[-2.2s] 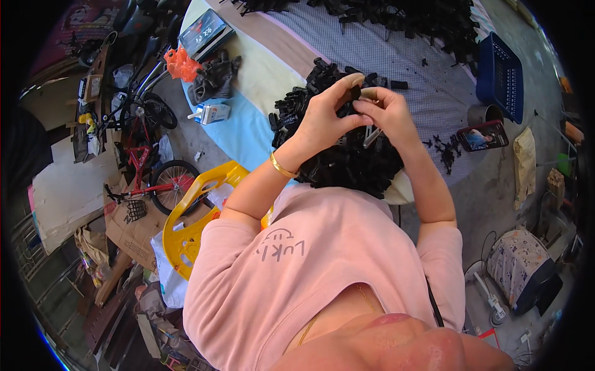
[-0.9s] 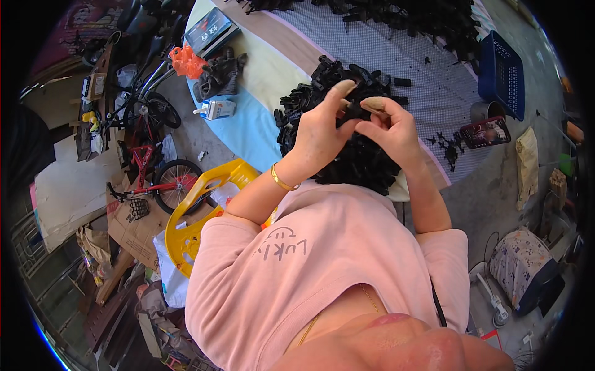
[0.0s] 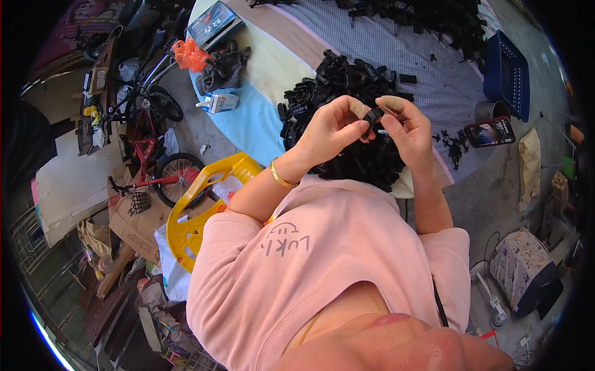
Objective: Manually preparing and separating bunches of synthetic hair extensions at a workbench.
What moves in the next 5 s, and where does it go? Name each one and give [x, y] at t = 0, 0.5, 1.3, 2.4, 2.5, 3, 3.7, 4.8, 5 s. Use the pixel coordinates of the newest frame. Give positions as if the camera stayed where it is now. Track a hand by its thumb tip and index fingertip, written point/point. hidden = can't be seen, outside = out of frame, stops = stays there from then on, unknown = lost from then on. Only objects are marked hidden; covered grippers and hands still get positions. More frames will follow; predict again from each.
small metal trimming tool: [387, 121] hidden hidden [391, 104] [384, 133] [374, 138] hidden hidden hidden
small black plastic piece: [372, 119] [365, 115] [361, 141] hidden hidden hidden hidden hidden hidden
small black plastic piece: hidden hidden [400, 19] [358, 106] [356, 102] [355, 109] [377, 130] [360, 110] [358, 110]
left hand: [367, 127]/[370, 117] [364, 126]/[363, 109] [362, 147]/[365, 134] [360, 120]/[366, 99] [364, 115]/[362, 90] [362, 118]/[358, 100] [355, 168]/[373, 102] [364, 120]/[363, 103] [358, 114]/[358, 101]
right hand: [381, 120]/[379, 110] [376, 119]/[373, 123] [405, 28]/[405, 17] [384, 110]/[381, 97] [382, 109]/[373, 105] [368, 112]/[359, 108] [383, 129]/[381, 120] [371, 112]/[369, 116] [365, 111]/[363, 115]

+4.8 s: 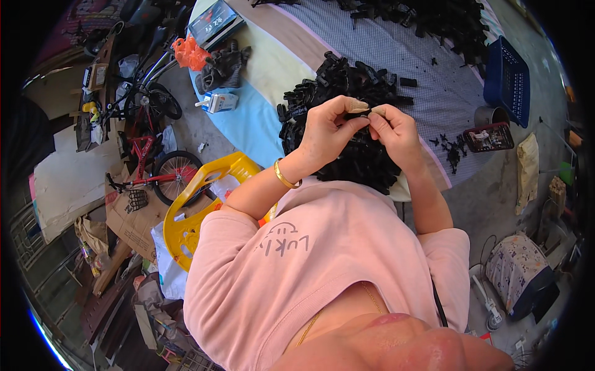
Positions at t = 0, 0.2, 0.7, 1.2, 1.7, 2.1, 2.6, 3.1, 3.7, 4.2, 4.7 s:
small metal trimming tool: hidden hidden hidden hidden [376, 127] [378, 128] [380, 129] [383, 131] [378, 161] [377, 157] [402, 62]
small black plastic piece: hidden hidden hidden [394, 79] [362, 101] [365, 114] [364, 120] [355, 113] [361, 127] [357, 126] [352, 126]
left hand: [364, 124]/[362, 107] [357, 118]/[358, 105] [358, 143]/[361, 127] [359, 93]/[357, 69] [363, 111]/[368, 85] [371, 130]/[367, 100] [364, 123]/[366, 110] [347, 102]/[359, 92] [365, 142]/[368, 116] [360, 136]/[360, 120] [351, 134]/[359, 117]
right hand: [371, 116]/[368, 119] [364, 114]/[362, 118] [422, 35]/[426, 34] [396, 82]/[399, 78] [375, 131]/[381, 116] [378, 119]/[374, 121] [373, 121]/[368, 127] [375, 130]/[381, 122] [373, 133]/[369, 128] [367, 131]/[362, 130] [386, 67]/[396, 65]

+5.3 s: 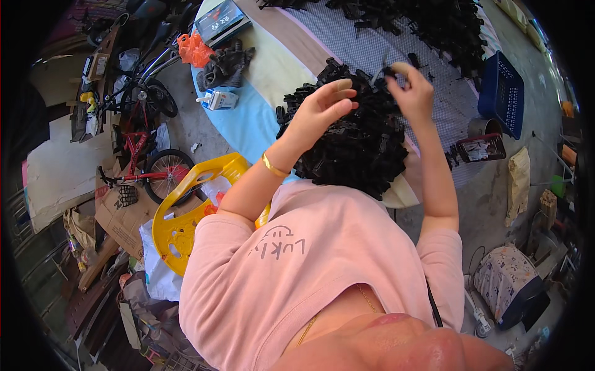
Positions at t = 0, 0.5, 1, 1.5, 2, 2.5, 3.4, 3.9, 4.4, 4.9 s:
small metal trimming tool: [401, 81] hidden hidden hidden [384, 128] [373, 160] [371, 164] [421, 67] [406, 97] [377, 152]
small black plastic piece: [389, 72] [359, 109] [357, 116] [359, 122] [361, 133] [357, 126] [355, 129] hidden hidden hidden
small black plastic piece: hidden hidden hidden hidden hidden hidden hidden hidden [361, 89] [357, 113]
small black plastic piece: [414, 60] [414, 60] [414, 60] [414, 60] [414, 60] [414, 60] [414, 60] [416, 60] [399, 57] [369, 53]
left hand: [349, 103]/[354, 85] [358, 118]/[363, 100] [357, 124]/[358, 104] [357, 125]/[361, 108] [354, 133]/[366, 111] [363, 142]/[369, 113] [360, 138]/[362, 123] [361, 143]/[371, 117] [365, 117]/[354, 74] [364, 128]/[366, 104]
right hand: [393, 80]/[398, 69] [384, 123]/[385, 114] [366, 119]/[360, 121] [367, 124]/[362, 126] [366, 142]/[376, 122] [372, 131]/[365, 128] [366, 134]/[358, 134] [413, 66]/[421, 63] [372, 93]/[372, 90] [372, 118]/[363, 118]

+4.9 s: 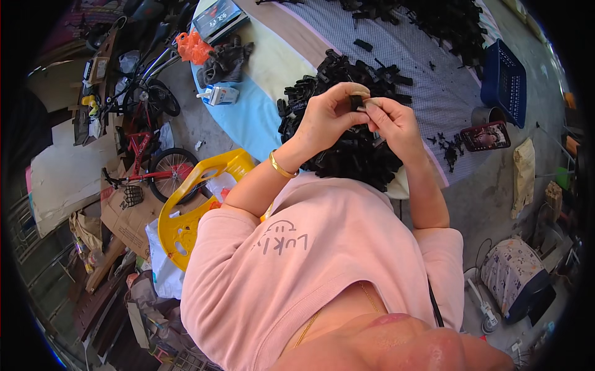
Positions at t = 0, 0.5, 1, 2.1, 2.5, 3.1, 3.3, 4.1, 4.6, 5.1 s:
small metal trimming tool: [377, 140] [366, 143] hidden hidden hidden hidden [378, 136] [374, 139] [372, 141] [395, 125]
small black plastic piece: [356, 102] [350, 112] [360, 125] [362, 111] [357, 116] hidden hidden hidden hidden hidden
small black plastic piece: hidden hidden hidden hidden hidden [379, 86] [362, 93] [359, 107] [356, 112] [376, 130]
left hand: [364, 117]/[365, 93] [355, 116]/[354, 100] [353, 138]/[372, 99] [360, 122]/[360, 104] [357, 121]/[359, 107] [355, 104]/[347, 75] [354, 99]/[366, 72] [364, 121]/[367, 97] [360, 117]/[359, 102] [362, 152]/[379, 97]
right hand: [372, 106]/[362, 107] [364, 110]/[356, 110] [366, 130]/[371, 119] [371, 113]/[368, 116] [366, 113]/[364, 115] [384, 90]/[386, 87] [369, 119]/[371, 113] [372, 114]/[364, 112] [368, 114]/[360, 111] [382, 131]/[382, 120]

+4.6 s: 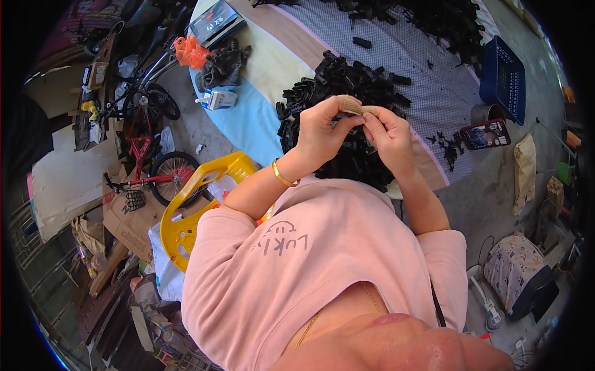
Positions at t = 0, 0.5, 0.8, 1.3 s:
small metal trimming tool: [370, 143] [393, 126] hidden hidden
small black plastic piece: [353, 114] [374, 132] [372, 158] [359, 147]
left hand: [357, 119]/[356, 105] [360, 154]/[376, 99] [362, 171]/[372, 143] [362, 157]/[356, 144]
right hand: [365, 116]/[357, 113] [380, 133]/[380, 122] [384, 151]/[379, 143] [374, 149]/[370, 149]

